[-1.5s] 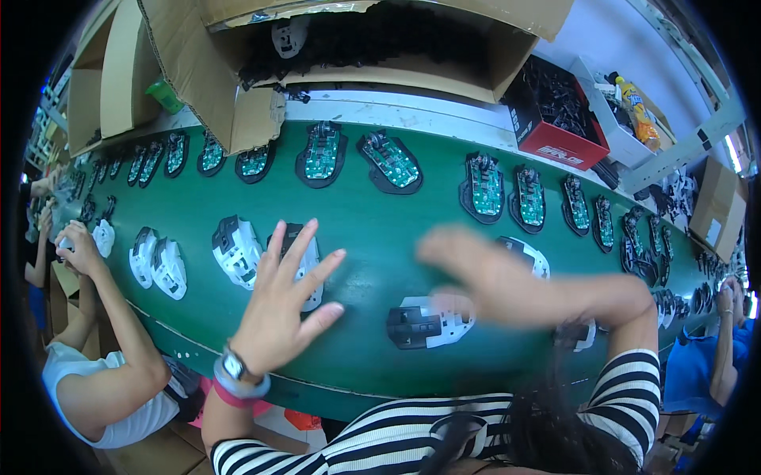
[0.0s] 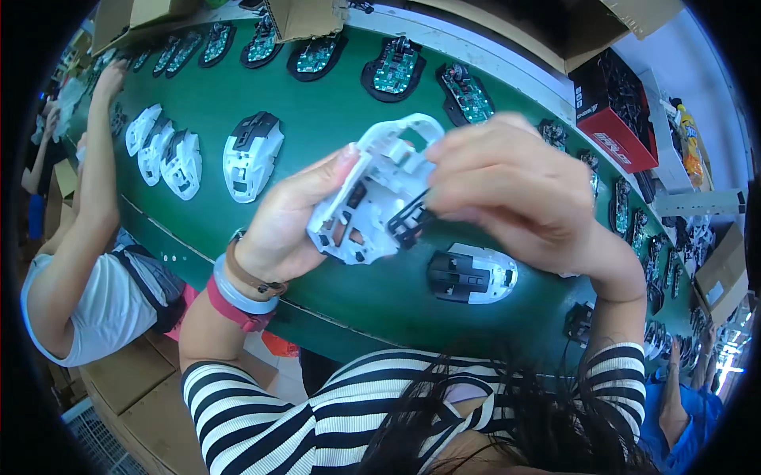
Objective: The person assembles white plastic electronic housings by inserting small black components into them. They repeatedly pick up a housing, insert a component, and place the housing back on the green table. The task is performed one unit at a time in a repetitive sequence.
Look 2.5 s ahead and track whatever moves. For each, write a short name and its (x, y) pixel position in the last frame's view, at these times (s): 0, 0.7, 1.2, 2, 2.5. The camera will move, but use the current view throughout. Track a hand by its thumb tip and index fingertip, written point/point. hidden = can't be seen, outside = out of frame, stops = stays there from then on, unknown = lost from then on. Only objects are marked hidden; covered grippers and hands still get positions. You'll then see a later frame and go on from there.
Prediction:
white plastic mouse housing: (378, 190) (371, 159) (363, 180) (356, 186) (355, 177)
small black plastic component: (411, 218) (376, 170) (368, 183) (359, 185) (362, 169)
left hand: (341, 144)/(399, 150) (380, 203)/(352, 94) (359, 200)/(361, 125) (344, 196)/(355, 123) (348, 177)/(355, 133)
right hand: (460, 204)/(450, 188) (411, 189)/(410, 176) (404, 208)/(392, 191) (376, 207)/(381, 141) (406, 187)/(362, 150)

